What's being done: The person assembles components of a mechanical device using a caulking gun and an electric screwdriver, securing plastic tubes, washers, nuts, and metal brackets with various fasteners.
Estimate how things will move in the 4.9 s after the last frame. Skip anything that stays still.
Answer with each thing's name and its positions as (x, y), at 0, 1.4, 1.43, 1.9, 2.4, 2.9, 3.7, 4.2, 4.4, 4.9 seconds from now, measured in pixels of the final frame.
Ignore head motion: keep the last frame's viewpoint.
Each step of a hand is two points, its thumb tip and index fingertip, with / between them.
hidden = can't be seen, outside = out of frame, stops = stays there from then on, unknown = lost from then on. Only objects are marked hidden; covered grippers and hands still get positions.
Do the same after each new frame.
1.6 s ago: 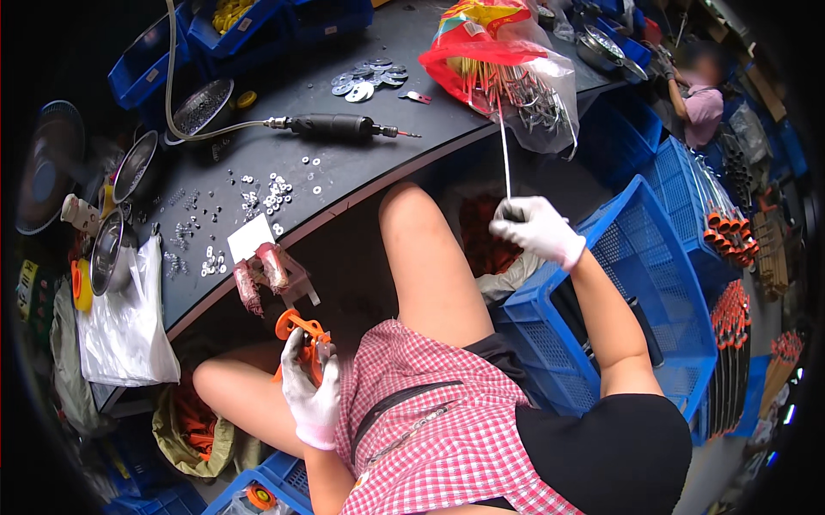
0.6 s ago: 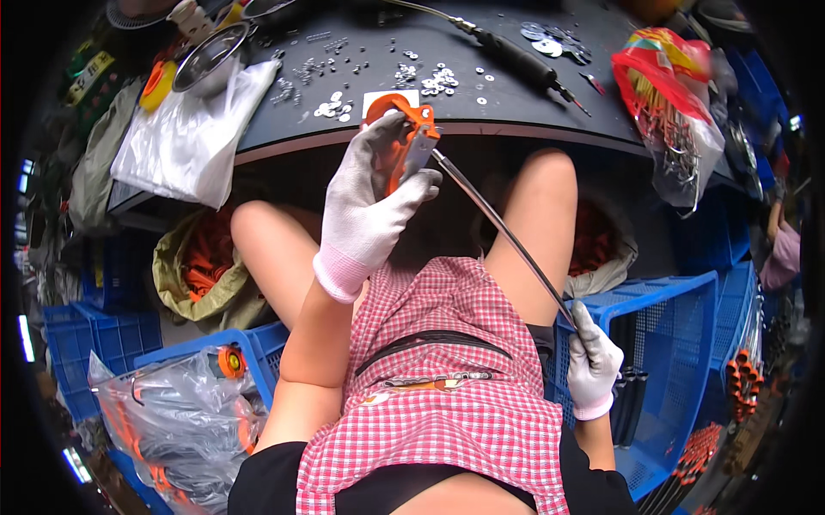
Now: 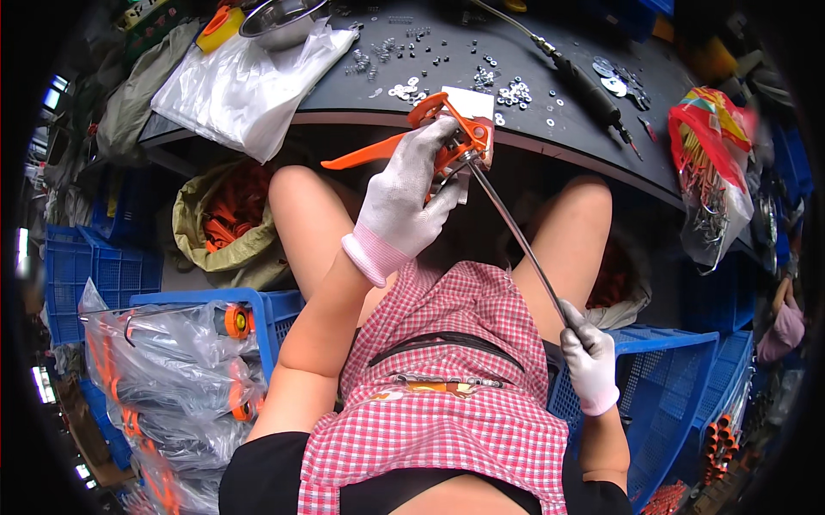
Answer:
orange caulking gun handle: (441, 142) (403, 153) (406, 153) (395, 141) (407, 173) (421, 45) (446, 178) (456, 198) stops
hooked steel rod: (522, 242) (486, 243) (486, 244) (480, 230) (464, 213) (455, 201) hidden hidden hidden hidden
left hand: (451, 181)/(449, 124) (428, 191)/(409, 140) (428, 190)/(407, 139) (412, 178)/(393, 129) (435, 217)/(434, 158) (259, 30)/(276, 6) (451, 131)/(456, 124) (460, 84)/(465, 89) (461, 18)/(441, 18) (466, 88)/(465, 79)
right hand: (566, 333)/(562, 305) (541, 331)/(529, 309) (535, 338)/(520, 320) (531, 306)/(525, 275) (470, 233)/(460, 203) (450, 81)/(421, 75) (592, 274)/(590, 269) (570, 274)/(575, 266) (567, 289)/(572, 282) (616, 251)/(604, 257)

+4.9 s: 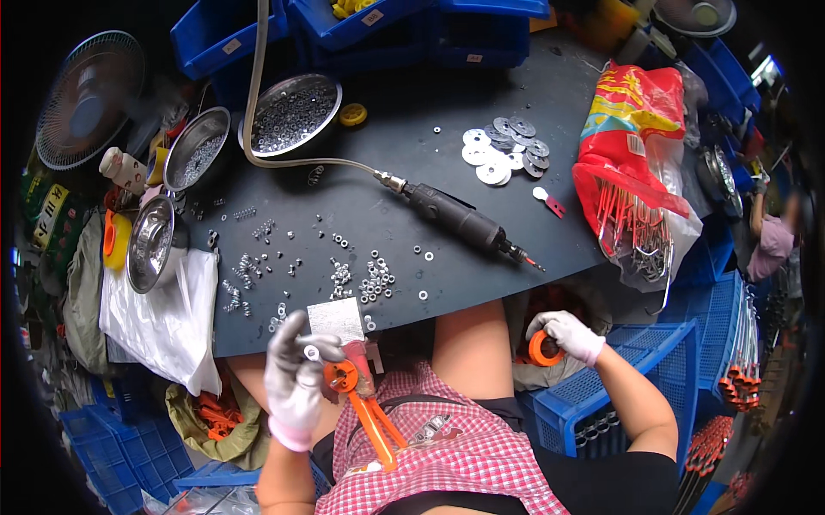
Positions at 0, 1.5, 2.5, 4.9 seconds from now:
orange caulking gun handle: (361, 406) (361, 405) (366, 414) (325, 437)
orange plastic cup: (545, 348) (429, 334) (413, 341) (303, 401)
black plastic ring: hidden (406, 298) (346, 364) hidden
small steel washer: (311, 351) (340, 368) hidden hidden
left hand: (314, 351)/(311, 324) (360, 369)/(346, 354) (364, 379)/(332, 347) unknown
right hand: (544, 329)/(535, 334) (413, 285)/(405, 285) (381, 308)/(388, 303) (386, 456)/(382, 410)

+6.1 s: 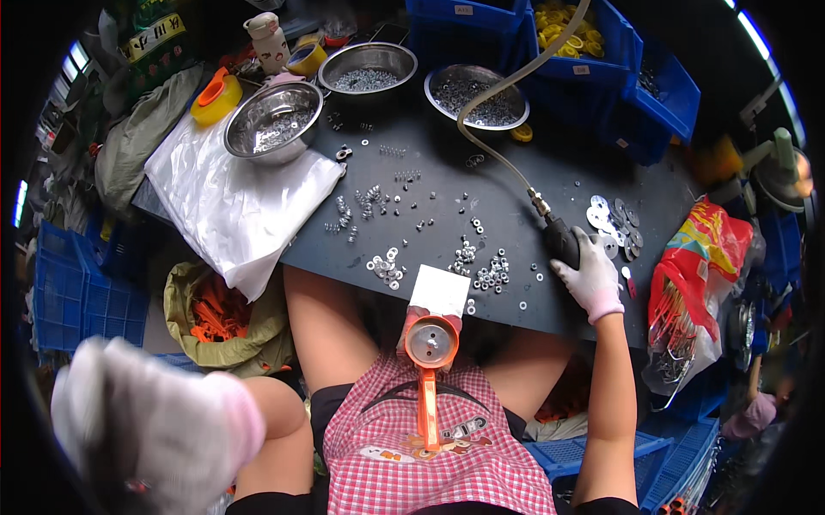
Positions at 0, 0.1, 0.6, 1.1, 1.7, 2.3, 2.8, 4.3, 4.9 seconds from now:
orange caulking gun handle: (428, 386) (428, 386) (428, 386) (428, 386) (428, 386) (428, 386) (427, 399) (431, 418) (407, 371)
black power screwdriver: (562, 242) (563, 237) (615, 315) (609, 366) (581, 370) (545, 379) (549, 368) (489, 332) (555, 356)
small screw: hidden hidden hidden (461, 340) (459, 347) (443, 339) (447, 342) (425, 330) (461, 349)
left hand: (141, 423)/(116, 367) (301, 245)/(304, 199) (448, 235)/(452, 226) (462, 351)/(457, 311) (460, 359)/(437, 315) (448, 360)/(426, 350) (436, 410)/(444, 350) (438, 402)/(445, 354) (444, 398)/(410, 323)
right hand: (561, 267)/(582, 233) (562, 256)/(578, 225) (646, 310)/(620, 260) (679, 388)/(685, 335) (659, 424)/(662, 350) (611, 427)/(621, 359) (628, 414)/(620, 345) (546, 362)/(554, 319) (627, 395)/(642, 348)

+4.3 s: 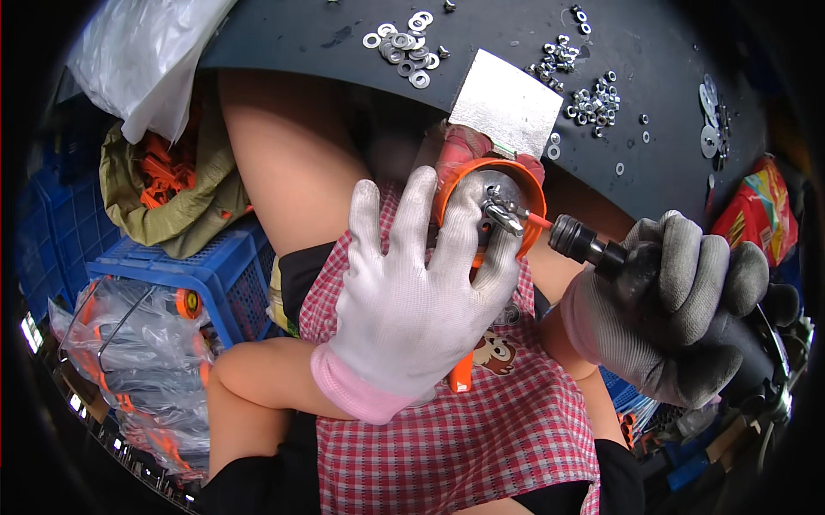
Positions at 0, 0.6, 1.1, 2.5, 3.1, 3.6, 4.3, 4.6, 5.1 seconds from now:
orange caulking gun handle: (464, 335) (465, 313) (465, 313) (465, 345) (462, 362) (462, 367) (457, 373) (459, 353) (469, 305)
orange plastic cup: (491, 210) (510, 228) (510, 228) (491, 198) (488, 210) (495, 202) (506, 190) (507, 189) (474, 180)
perforated metal disc: (492, 206) (506, 235) hidden (491, 202) (490, 206) (500, 198) (508, 188) (504, 188) (471, 180)
black power screwdriver: (677, 303) (719, 362) (704, 390) (700, 310) (682, 282) (654, 299) (738, 388) (744, 377) (726, 364)
small screw: (492, 194) (541, 236) (539, 286) (513, 219) (512, 206) (489, 195) hidden hidden hidden
left hand: (470, 294)/(504, 229) (514, 349)/(513, 220) (543, 365)/(529, 267) (496, 315)/(501, 243) (505, 303)/(490, 227) (481, 287)/(502, 224) (500, 244)/(495, 210) (503, 267)/(502, 212) (531, 40)/(535, 27)
right hand: (716, 394)/(735, 299) (731, 455)/(765, 397) (722, 475)/(744, 440) (747, 385)/(767, 306) (736, 367)/(752, 284) (675, 452)/(732, 321) unknown

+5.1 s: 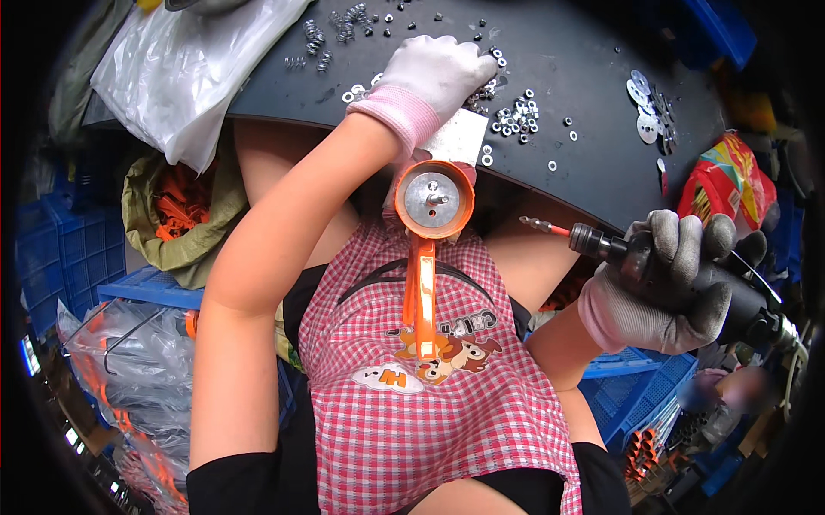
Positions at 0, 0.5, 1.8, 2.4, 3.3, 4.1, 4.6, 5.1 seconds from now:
black power screwdriver: (683, 281) (691, 286) (666, 334) (591, 291) (643, 293) (495, 291) (726, 178) (593, 128)
small screw: hidden hidden (466, 228) (426, 220) hidden hidden hidden hidden
left hand: (465, 83)/(466, 72) (457, 70)/(454, 55) (439, 218)/(453, 200) (457, 241)/(434, 130) unknown
right hand: (729, 313)/(727, 229) (740, 325)/(741, 246) (708, 418)/(738, 330) (594, 322)/(671, 205) (652, 314)/(718, 150) (476, 250)/(536, 96) (768, 193)/(743, 122) (582, 136)/(604, 124)

